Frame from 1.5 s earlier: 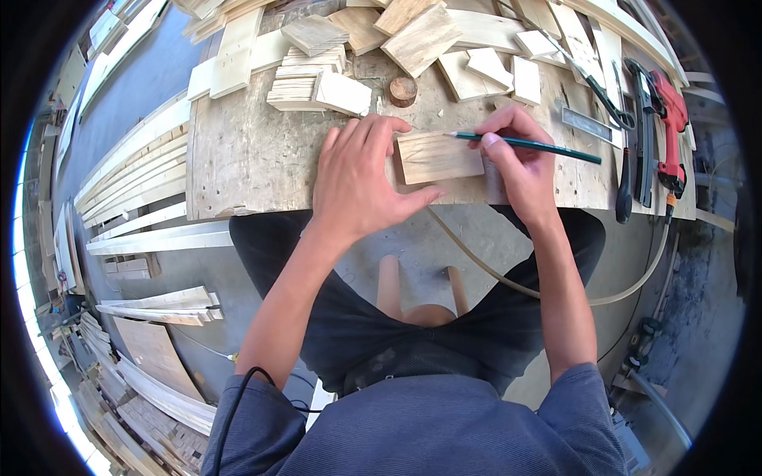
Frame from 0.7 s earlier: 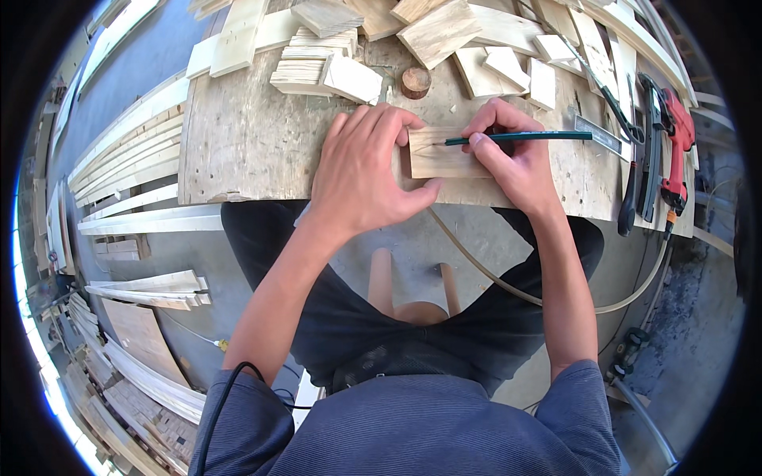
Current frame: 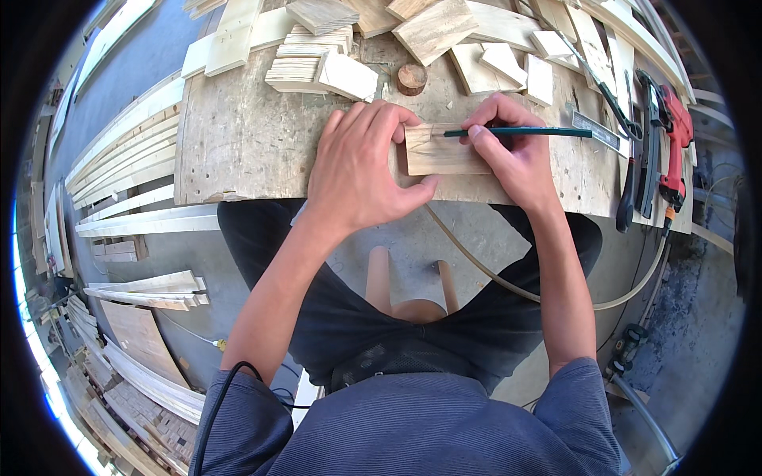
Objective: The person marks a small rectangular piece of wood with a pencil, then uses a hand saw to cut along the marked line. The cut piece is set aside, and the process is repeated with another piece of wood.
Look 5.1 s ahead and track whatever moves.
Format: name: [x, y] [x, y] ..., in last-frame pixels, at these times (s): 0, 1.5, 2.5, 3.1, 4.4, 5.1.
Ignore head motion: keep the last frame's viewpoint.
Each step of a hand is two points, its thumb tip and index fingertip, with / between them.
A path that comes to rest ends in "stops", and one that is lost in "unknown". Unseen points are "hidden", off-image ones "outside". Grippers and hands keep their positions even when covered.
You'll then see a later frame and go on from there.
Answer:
small rectangular wood block: [449, 149] [450, 141] [445, 145] [437, 151] [438, 135] [438, 135]
green pencil: [516, 131] [524, 143] [532, 124] [530, 173] [519, 110] [520, 111]
left hand: [428, 177]/[410, 126] [413, 165]/[413, 117] [400, 157]/[411, 109] [445, 196]/[421, 78] [416, 167]/[407, 100] [415, 168]/[406, 101]
right hand: [471, 124]/[471, 128] [478, 144]/[480, 149] [490, 125]/[486, 127] [489, 155]/[487, 152] [476, 105]/[476, 109] [476, 110]/[478, 116]

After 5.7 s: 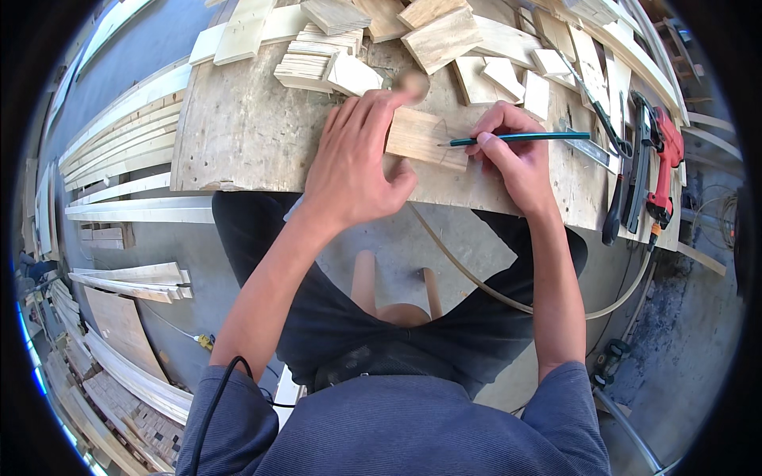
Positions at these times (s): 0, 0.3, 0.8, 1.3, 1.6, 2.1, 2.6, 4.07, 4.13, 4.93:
small rectangular wood block: [427, 139] [428, 141] [426, 141] [429, 139] [430, 136] [443, 142] stops
green pencil: [516, 137] [512, 138] [514, 138] [513, 140] [543, 140] [528, 151] [514, 150] [522, 159] [526, 158] [527, 163]
left hand: [400, 161]/[409, 96] [404, 161]/[414, 98] [406, 160]/[412, 103] [407, 160]/[412, 102] [430, 184]/[413, 105] [416, 183]/[418, 86] [413, 177]/[423, 81] [417, 177]/[423, 88] stops
right hand: [479, 135]/[478, 139] [472, 137]/[474, 141] [475, 139]/[478, 145] [476, 139]/[478, 146] [510, 122]/[504, 125] [488, 137]/[487, 136] [476, 141]/[474, 145] [480, 151]/[482, 157] [484, 150]/[485, 157] [488, 152]/[488, 159]

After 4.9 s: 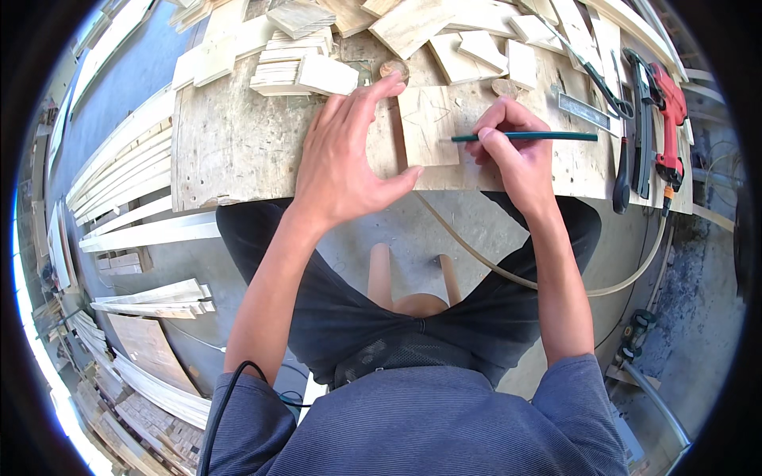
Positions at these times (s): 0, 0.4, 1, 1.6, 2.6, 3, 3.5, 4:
left hand: [408, 165]/[399, 75] [407, 164]/[398, 73] [406, 165]/[399, 73] [409, 165]/[399, 74] [409, 165]/[397, 75] [408, 165]/[399, 73] [408, 165]/[398, 73] [424, 181]/[400, 83]
right hand: [477, 129]/[479, 136] [477, 128]/[478, 134] [475, 122]/[477, 128] [477, 137]/[481, 146] [473, 144]/[478, 149] [472, 147]/[477, 154] [478, 118]/[478, 125] [486, 114]/[484, 122]

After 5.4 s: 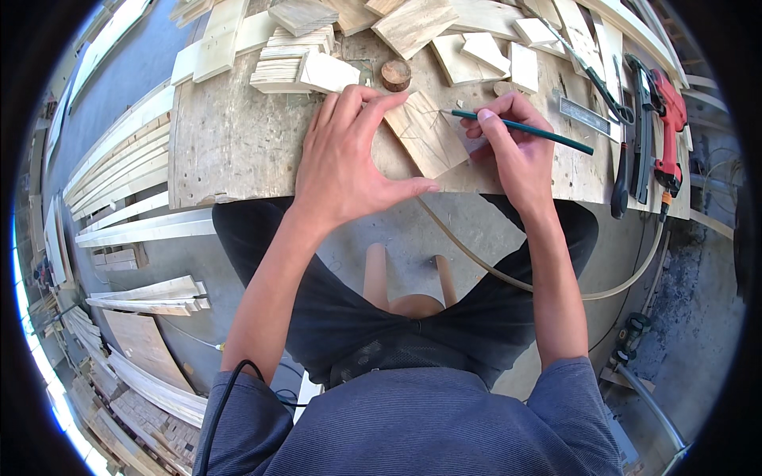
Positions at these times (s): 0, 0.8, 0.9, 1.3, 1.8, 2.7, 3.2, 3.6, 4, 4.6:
green pencil: [519, 126] [518, 130] [520, 129] [516, 132] [517, 130] [518, 130] [519, 129] [516, 132] [523, 124] [535, 147]
right hand: [479, 110]/[477, 119] [477, 118]/[476, 127] [481, 116]/[479, 124] [476, 121]/[474, 129] [475, 117]/[475, 127] [477, 117]/[475, 125] [479, 115]/[476, 124] [475, 119]/[475, 128] [487, 102]/[483, 109] [499, 130]/[495, 127]

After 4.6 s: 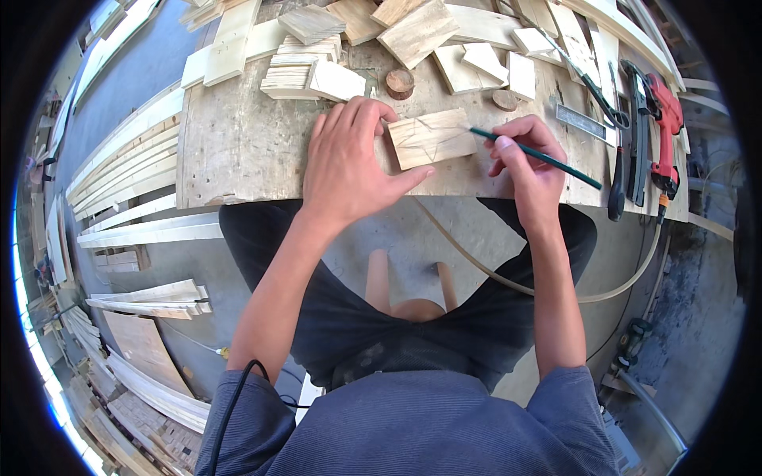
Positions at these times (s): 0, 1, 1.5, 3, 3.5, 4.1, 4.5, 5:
small rectangular wood block: [432, 139] [428, 138] hidden [437, 156] [436, 157] [439, 156] [434, 146] [431, 144]
green pencil: [532, 152] [513, 156] [514, 158] [508, 165] [520, 156] [527, 151] [536, 147] [520, 156]
right hand: [497, 137]/[494, 133] [473, 152]/[476, 156] [475, 149]/[476, 155] [468, 152]/[475, 158] [482, 139]/[486, 148] [489, 131]/[493, 139] [502, 139]/[498, 136] [481, 151]/[484, 154]

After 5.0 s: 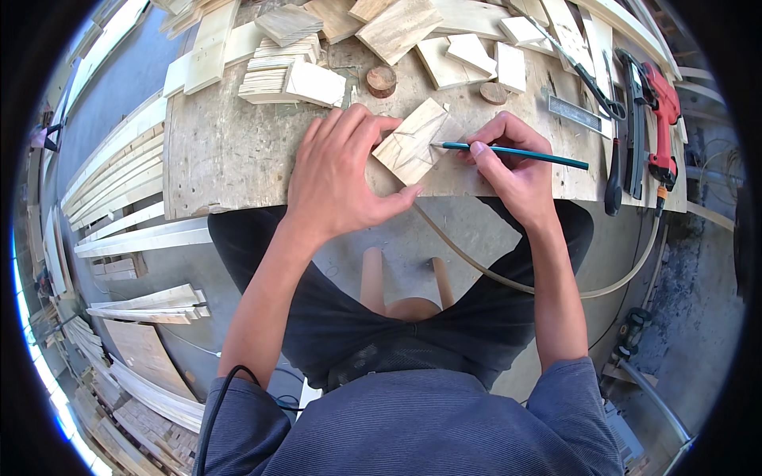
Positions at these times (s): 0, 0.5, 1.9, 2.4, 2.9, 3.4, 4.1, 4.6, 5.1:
small rectangular wood block: [417, 142] [418, 143] [415, 133] [410, 134] [408, 133] [409, 134] [403, 128] [417, 143] [417, 143]
green pencil: [511, 151] [530, 140] [507, 162] [510, 144] [503, 146] [504, 155] [491, 119] stops
left hand: [409, 184]/[390, 130] [408, 184]/[388, 132] [414, 185]/[393, 119] [395, 173]/[393, 92] [395, 172]/[392, 94] [396, 173]/[394, 93] [397, 174]/[382, 87] [386, 172]/[388, 87] [387, 170]/[389, 87]
right hand: [469, 147]/[473, 150] [488, 124]/[488, 128] [472, 144]/[474, 144] [472, 134]/[470, 135] [464, 143]/[459, 145] [466, 151]/[460, 153] [453, 116]/[446, 118] [451, 120]/[450, 123] [447, 118]/[447, 123]

